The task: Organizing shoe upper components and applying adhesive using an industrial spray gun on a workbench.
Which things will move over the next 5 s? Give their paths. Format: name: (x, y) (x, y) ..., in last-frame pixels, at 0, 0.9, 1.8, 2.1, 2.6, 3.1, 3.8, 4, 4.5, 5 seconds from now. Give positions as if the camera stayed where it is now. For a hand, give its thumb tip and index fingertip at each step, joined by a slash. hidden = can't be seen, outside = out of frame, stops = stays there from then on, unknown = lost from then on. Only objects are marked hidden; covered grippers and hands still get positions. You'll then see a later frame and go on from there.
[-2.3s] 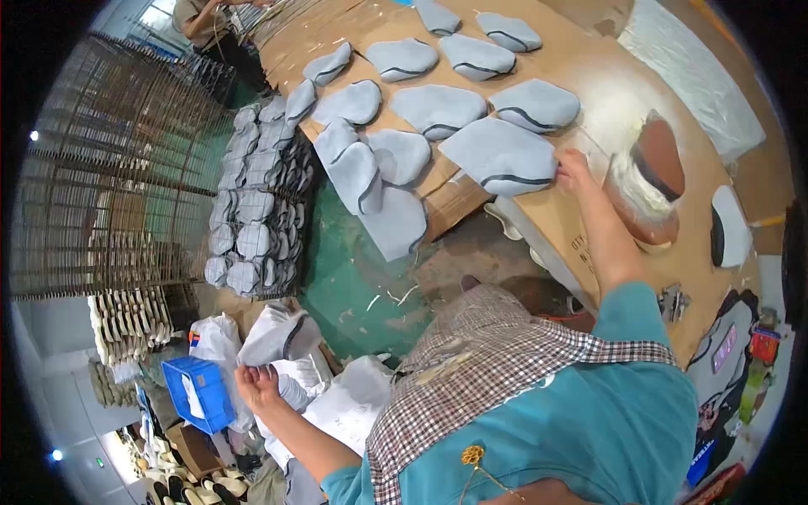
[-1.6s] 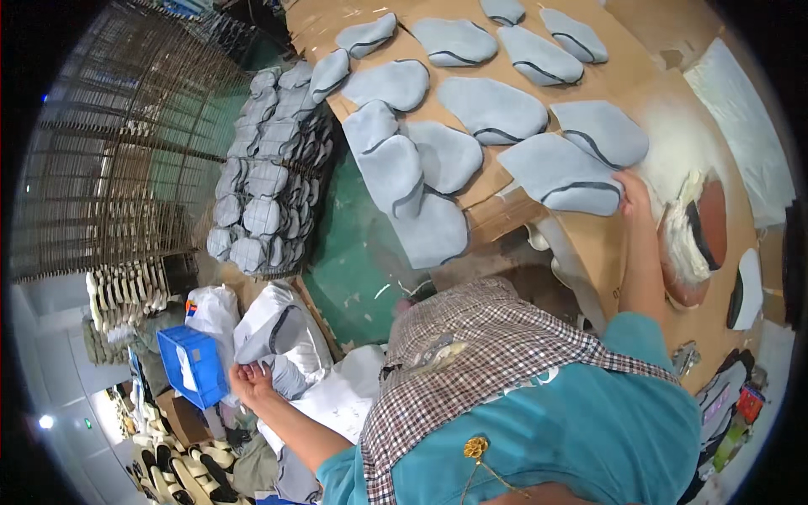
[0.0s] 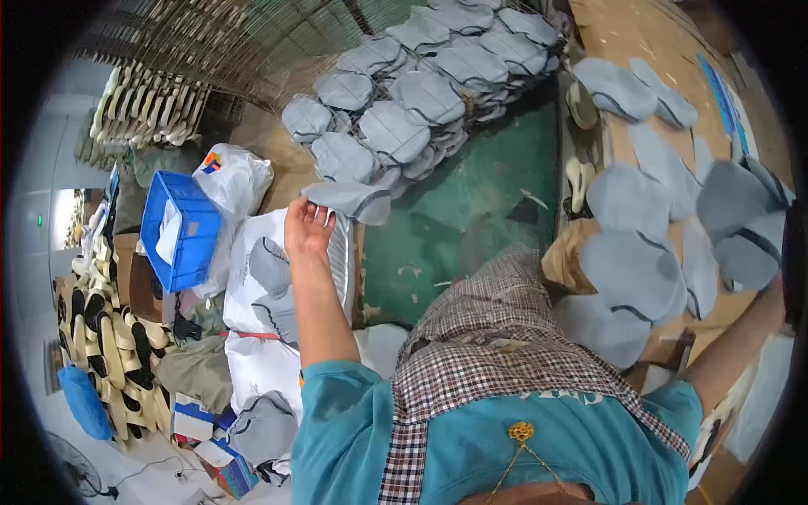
grey shoe upper with black trim: (347, 199) (355, 167) stops
grey shoe upper with black trim: (754, 252) (392, 130) (398, 138) stops
grey shoe upper with black trim: (736, 196) (426, 97) (423, 106) stops
grey shoe upper with black trim: (615, 88) (615, 88) (615, 88) (615, 88) (642, 116) (563, 35) (478, 81) stops
grey shoe upper with black trim: (663, 95) (663, 95) (663, 95) (663, 95) (680, 130) (626, 46) (518, 55) stops
grey shoe upper with black trim: (627, 202) (627, 202) (627, 202) (627, 202) (627, 202) (627, 202) (627, 202) (627, 202) (627, 202) (656, 197)
grey shoe upper with black trim: (631, 271) (631, 271) (631, 271) (631, 271) (631, 271) (631, 271) (631, 271) (631, 271) (631, 271) (646, 264)
left hand: (303, 199)/(303, 204) (357, 212)/(358, 213) (333, 209)/(338, 213) (363, 145)/(364, 148) (644, 152)/(646, 140) (555, 12)/(552, 8) (468, 92)/(465, 93) (464, 73)/(464, 81) (561, 147)/(559, 146) (657, 226)/(657, 200)

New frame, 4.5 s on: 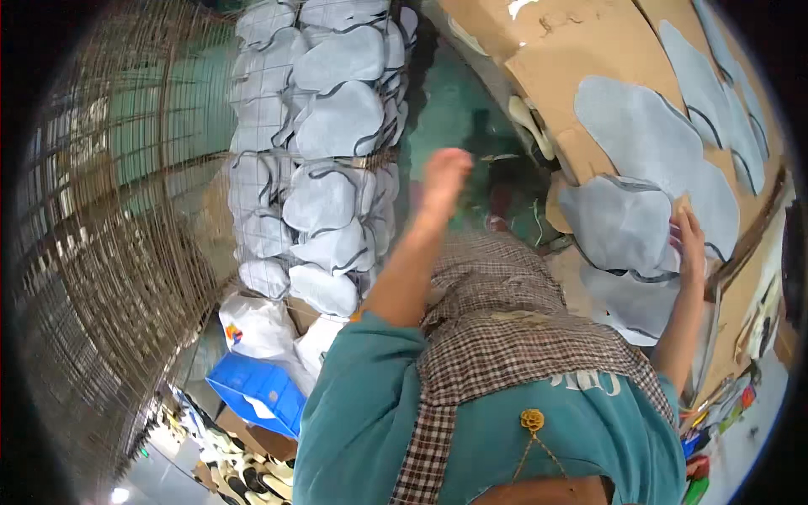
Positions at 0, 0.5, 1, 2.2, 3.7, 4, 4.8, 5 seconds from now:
grey shoe upper with black trim: (638, 126) (638, 126) (638, 126) (490, 17) hidden hidden hidden hidden
grey shoe upper with black trim: (616, 223) (600, 177) (586, 170) (444, 113) hidden hidden hidden hidden
grey shoe upper with black trim: (631, 297) (620, 258) (610, 254) (477, 195) hidden hidden hidden hidden
grey shoe upper with black trim: hidden hidden (644, 324) (644, 324) (644, 324) (644, 324) (627, 334) (620, 321)
left hand: (465, 162)/(463, 157) (624, 214)/(613, 177) (603, 205)/(594, 175) (455, 164)/(417, 128) (289, 103)/(290, 101) (425, 120)/(423, 114) (652, 315)/(667, 288) (649, 293)/(659, 272)
right hand: (680, 209)/(678, 209) (657, 201)/(658, 181) (664, 231)/(657, 217) (480, 31)/(478, 21) (419, 128)/(420, 118) (626, 197)/(634, 180) (661, 318)/(657, 307) (698, 286)/(692, 279)

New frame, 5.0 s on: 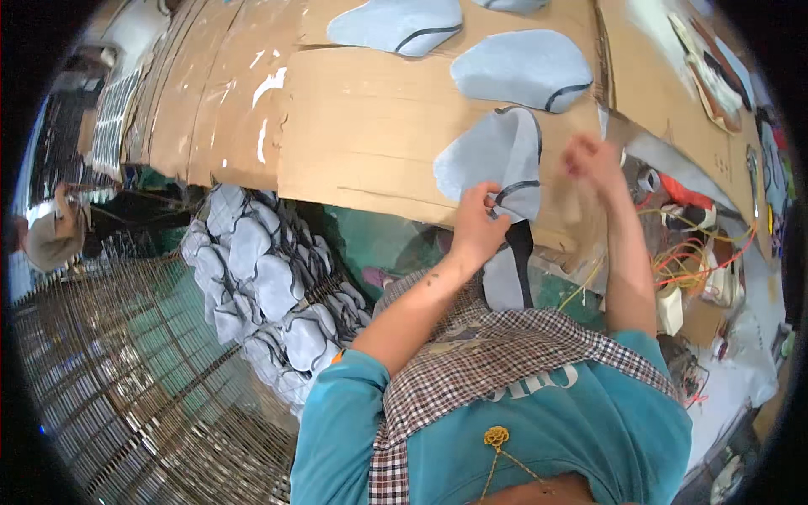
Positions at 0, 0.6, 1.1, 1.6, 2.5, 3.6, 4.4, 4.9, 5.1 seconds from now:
grey shoe upper with black trim: (492, 162) (342, 188) (246, 406) (294, 413) (295, 410) (284, 457) (292, 409) (286, 411) (277, 401)
grey shoe upper with black trim: (508, 268) (386, 282) (280, 431) (318, 428) (321, 429) (302, 468) (319, 430) (316, 430) (305, 431)
grey shoe upper with black trim: (521, 69) (469, 16) (222, 346) (277, 375) (280, 369) (236, 382) (260, 370) stops
left hand: (508, 217)/(498, 191) (333, 242)/(323, 214) (263, 427)/(251, 416) (322, 408)/(306, 406) (316, 399)/(308, 406) (300, 469)/(296, 469) (313, 423)/(316, 430) (318, 431)/(315, 432) (312, 436)/(311, 438)
right hand: (571, 143)/(566, 144) (478, 14)/(478, 9) (204, 360)/(203, 351) (282, 370)/(286, 364) (277, 355)/(276, 350) (224, 373)/(227, 371) (307, 402)/(302, 392) (286, 397)/(283, 389) (287, 385)/(283, 378)

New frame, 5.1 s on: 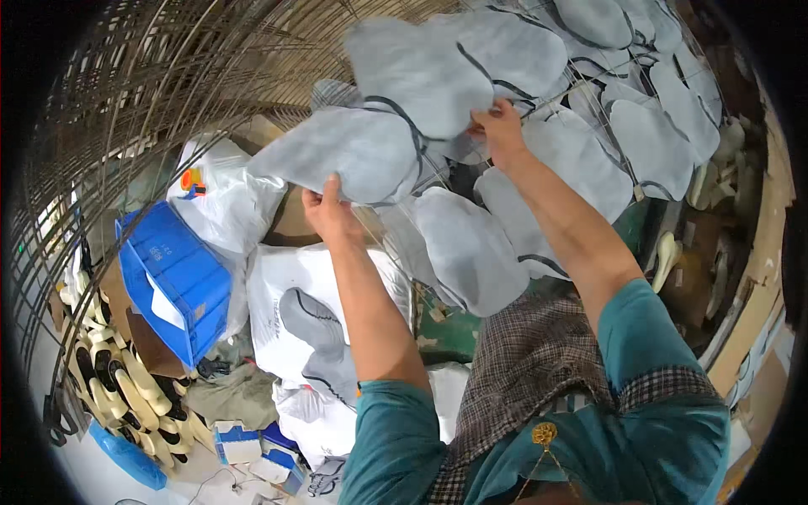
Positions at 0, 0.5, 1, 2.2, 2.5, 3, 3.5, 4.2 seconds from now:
grey shoe upper with black trim: (417, 78) (428, 98) (420, 96) (420, 96) (420, 96) (420, 96) (420, 96) hidden
grey shoe upper with black trim: (341, 154) (362, 165) (362, 165) (362, 165) (362, 165) (362, 165) (362, 165) hidden
grey shoe upper with black trim: hidden hidden hidden (777, 350) hidden (691, 64) stops
left hand: (339, 179)/(324, 170) (332, 201)/(339, 205) (348, 242)/(358, 248) (646, 221)/(637, 217) (551, 195)/(540, 194) (520, 155)/(517, 155) unknown
right hand: (471, 110)/(478, 99) (476, 127)/(485, 116) (581, 170)/(577, 153) unknown

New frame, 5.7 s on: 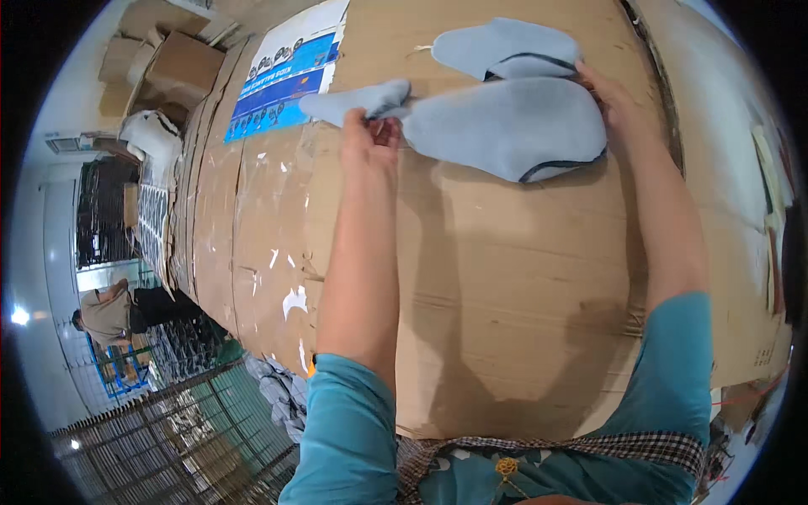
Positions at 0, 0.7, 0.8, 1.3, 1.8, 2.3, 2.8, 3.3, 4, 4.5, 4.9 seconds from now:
grey shoe upper with black trim: (357, 101) (246, 290) (252, 332) (281, 434) outside outside (402, 499) (393, 488) (393, 488) hidden hidden
grey shoe upper with black trim: (505, 126) (501, 169) (494, 170) (408, 291) (338, 498) (343, 495) (377, 471) (370, 468) (370, 468) hidden hidden
grey shoe upper with black trim: (508, 49) (486, 84) (479, 85) (391, 211) (301, 473) (320, 477) (347, 449) (343, 446) (343, 446) hidden hidden
left hand: (359, 109)/(371, 115) (213, 317)/(222, 318) (222, 354)/(229, 358) (271, 460)/(276, 460) outside outside (433, 495)/(439, 492) (415, 495)/(427, 483) outside (690, 441)/(693, 433) (751, 287)/(747, 277)
right hand: (574, 68)/(572, 79) (574, 96)/(571, 109) (548, 96)/(552, 110) (455, 153)/(478, 154) (303, 481)/(305, 458) (329, 483)/(331, 472) (384, 460)/(384, 444) (421, 417)/(423, 404) (624, 447)/(623, 445) (667, 420)/(667, 417) (731, 386)/(731, 382)

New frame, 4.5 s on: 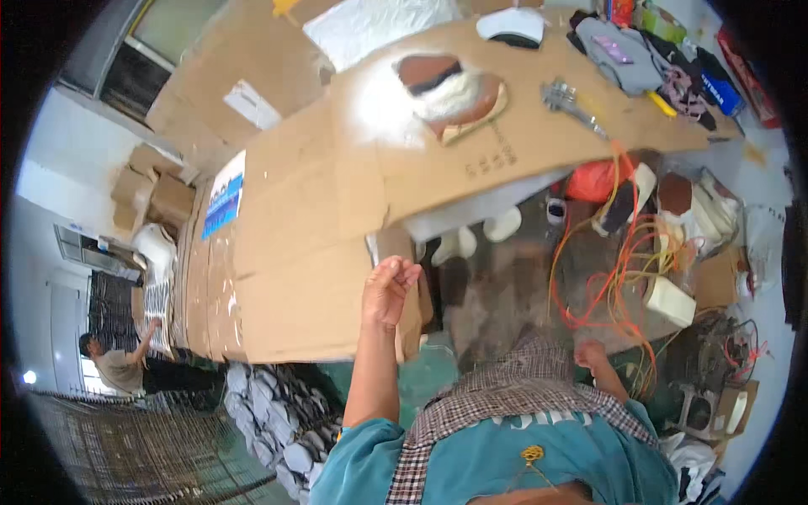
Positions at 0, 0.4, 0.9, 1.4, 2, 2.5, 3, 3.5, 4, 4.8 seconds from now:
grey shoe upper with black trim: hidden hidden hidden (634, 46) (630, 43) outside (456, 7) (400, 15) (381, 47) (415, 92)
left hand: (391, 263)/(397, 260) (420, 163)/(426, 163) (361, 154)/(366, 157) (359, 125)/(361, 129) (455, 61)/(453, 63) (552, 11)/(551, 16) outside/(438, 1) (341, 47)/(349, 32) (351, 77)/(357, 69) (383, 112)/(392, 111)
right hand: (581, 346)/(580, 344) (614, 260)/(612, 258) (567, 142)/(564, 136) (651, 112)/(653, 117) (638, 53)/(644, 52) (584, 15)/(582, 9) (515, 50)/(503, 35) outside (422, 27)/(423, 30) (443, 78)/(448, 72)

